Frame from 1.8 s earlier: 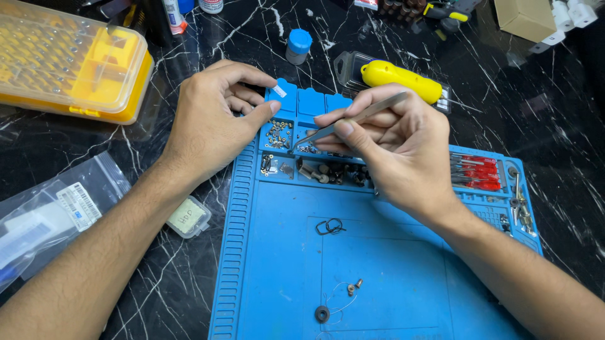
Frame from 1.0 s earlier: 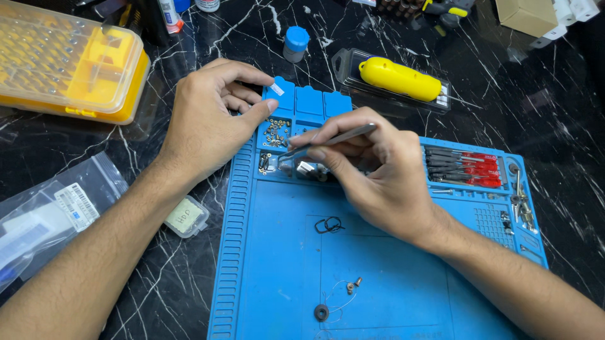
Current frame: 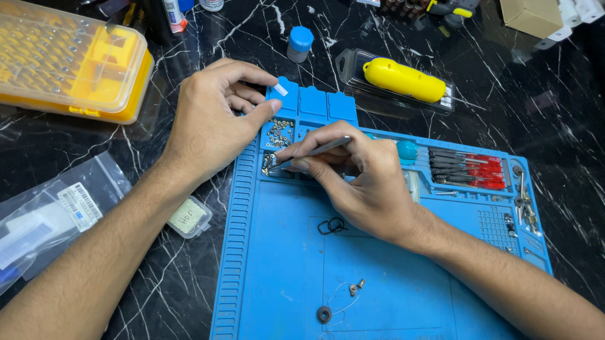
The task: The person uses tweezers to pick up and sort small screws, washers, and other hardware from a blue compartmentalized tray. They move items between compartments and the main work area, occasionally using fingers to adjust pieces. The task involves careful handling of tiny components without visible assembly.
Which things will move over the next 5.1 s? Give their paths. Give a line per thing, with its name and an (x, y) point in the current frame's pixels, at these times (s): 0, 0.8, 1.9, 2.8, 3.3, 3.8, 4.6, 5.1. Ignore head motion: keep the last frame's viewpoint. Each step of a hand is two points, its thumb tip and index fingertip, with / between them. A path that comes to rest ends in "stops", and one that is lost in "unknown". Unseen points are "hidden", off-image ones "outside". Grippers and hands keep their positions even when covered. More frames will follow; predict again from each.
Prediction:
metal tweezers: (310, 154) (317, 151) (311, 154) (307, 155) (309, 153) (306, 153) (357, 112) (372, 118)
small silver washer: hidden hidden hidden hidden hidden (266, 170) (311, 140) (312, 140)
right hand: (296, 162)/(303, 148) (301, 161)/(311, 148) (297, 163)/(306, 151) (293, 162)/(301, 151) (294, 160)/(303, 151) (292, 159)/(301, 151) (356, 114)/(362, 102) (381, 112)/(359, 113)

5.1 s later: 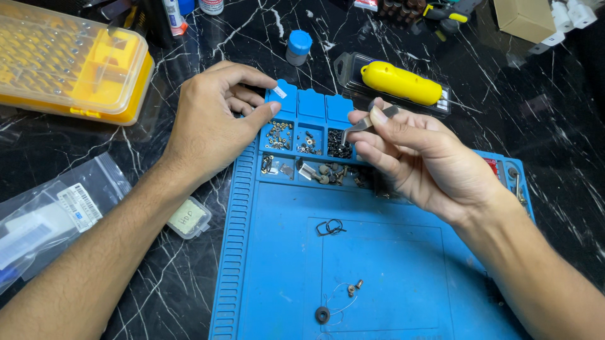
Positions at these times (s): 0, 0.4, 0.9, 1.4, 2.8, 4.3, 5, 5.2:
metal tweezers: (369, 121) (378, 105) (366, 113) (336, 143) (307, 150) (306, 149) (310, 150) (344, 130)
right hand: (377, 114)/(356, 116) (369, 105)/(379, 99) (356, 116)/(365, 105) (319, 152)/(332, 137) (291, 159)/(296, 149) (291, 159)/(301, 148) (298, 156)/(304, 151) (327, 135)/(341, 130)

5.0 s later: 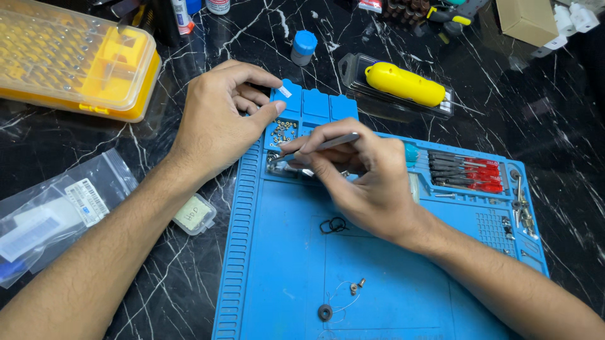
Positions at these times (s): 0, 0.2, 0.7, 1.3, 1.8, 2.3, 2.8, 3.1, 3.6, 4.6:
metal tweezers: (316, 148) (350, 128) (359, 120) (316, 152) (321, 144) (343, 172) (329, 136) (330, 140) (332, 136) (318, 143)
bunch of black rubber rings: (271, 161) (271, 161) (271, 161) (271, 161) (277, 162) (294, 213) stops
right hand: (304, 154)/(310, 148) (334, 133)/(348, 128) (345, 126)/(356, 116) (302, 161)/(311, 150) (307, 152)/(316, 145) (329, 183)/(338, 175) (315, 146)/(324, 136) (319, 148)/(325, 138) (318, 144)/(326, 135) (313, 146)/(312, 146)

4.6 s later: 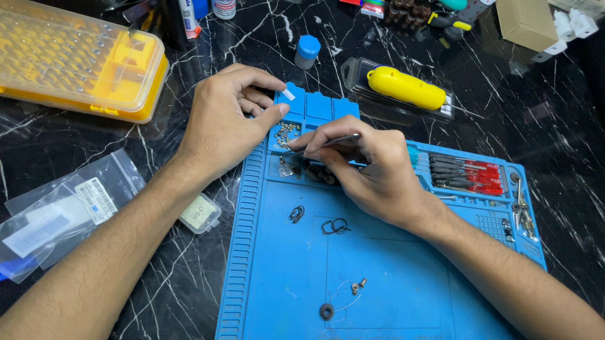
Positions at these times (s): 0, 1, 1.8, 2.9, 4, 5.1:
metal tweezers: (321, 145) (322, 145) (330, 155) (357, 133) (415, 166) (354, 159)
left hand: (287, 106)/(287, 90) (287, 106)/(287, 91) (287, 106)/(287, 91) (285, 105)/(286, 86) (288, 107)/(286, 73) (284, 108)/(283, 81)
right hand: (316, 148)/(315, 148) (308, 153)/(316, 145) (319, 160)/(326, 154) (338, 143)/(352, 134) (395, 173)/(412, 143) (331, 163)/(334, 151)

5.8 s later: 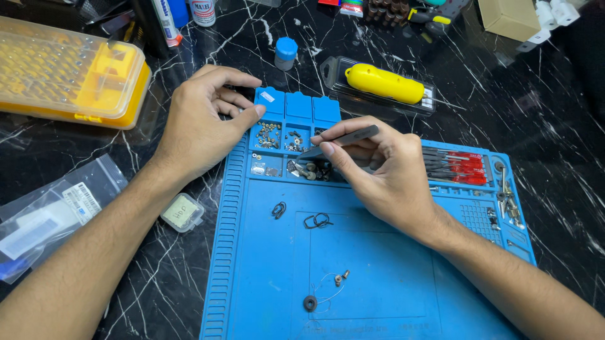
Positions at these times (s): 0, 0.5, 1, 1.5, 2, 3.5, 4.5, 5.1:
metal tweezers: (337, 143) (332, 147) (347, 136) (399, 139) (421, 174) (395, 157) (404, 147) (394, 154)
left hand: (263, 108)/(262, 84) (263, 108)/(262, 85) (263, 108)/(264, 87) (266, 112)/(264, 83) (326, 187)/(327, 155) (346, 198)/(327, 150) (353, 189)/(349, 179) (363, 190)/(353, 192)
right hand: (323, 149)/(326, 134) (318, 154)/(320, 140) (334, 141)/(337, 130) (384, 145)/(388, 130) (406, 184)/(404, 171) (382, 167)/(381, 155) (390, 153)/(391, 143) (389, 158)/(384, 149)

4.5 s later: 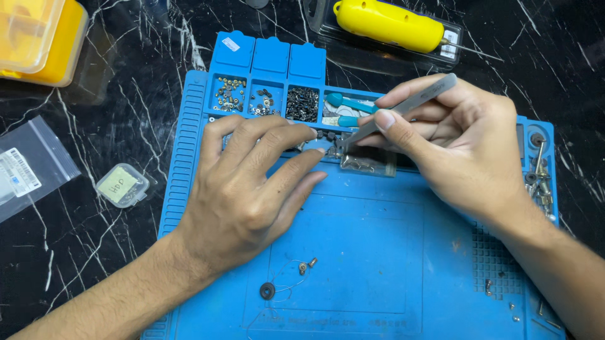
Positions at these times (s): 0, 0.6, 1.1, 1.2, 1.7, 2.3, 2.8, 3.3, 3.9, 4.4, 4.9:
metal tweezers: (397, 111) (385, 121) (383, 124) (384, 123) (415, 89) (409, 93) (408, 93) (408, 90) (411, 89) (417, 88) (457, 97)
tiny dark screw: hidden (329, 169) (326, 174) (326, 173) (326, 146) (324, 131) (352, 162) (305, 102) hidden hidden hidden
left hand: (325, 165)/(318, 152) (333, 168)/(318, 170) (326, 163)/(320, 172) (326, 164)/(321, 171) (324, 148)/(321, 151) (318, 133)/(318, 132) (346, 158)/(356, 154) (301, 105)/(297, 102) (325, 142)/(314, 142) (321, 139)/(316, 140) (336, 173)/(344, 165)
right hand: (377, 119)/(382, 105) (377, 125)/(374, 113) (377, 127)/(371, 114) (377, 124)/(371, 111) (407, 88)/(403, 77) (399, 95)/(394, 83) (400, 95)/(394, 82) (403, 92)/(396, 78) (404, 89)/(399, 78) (409, 88)/(403, 77) (425, 114)/(432, 94)

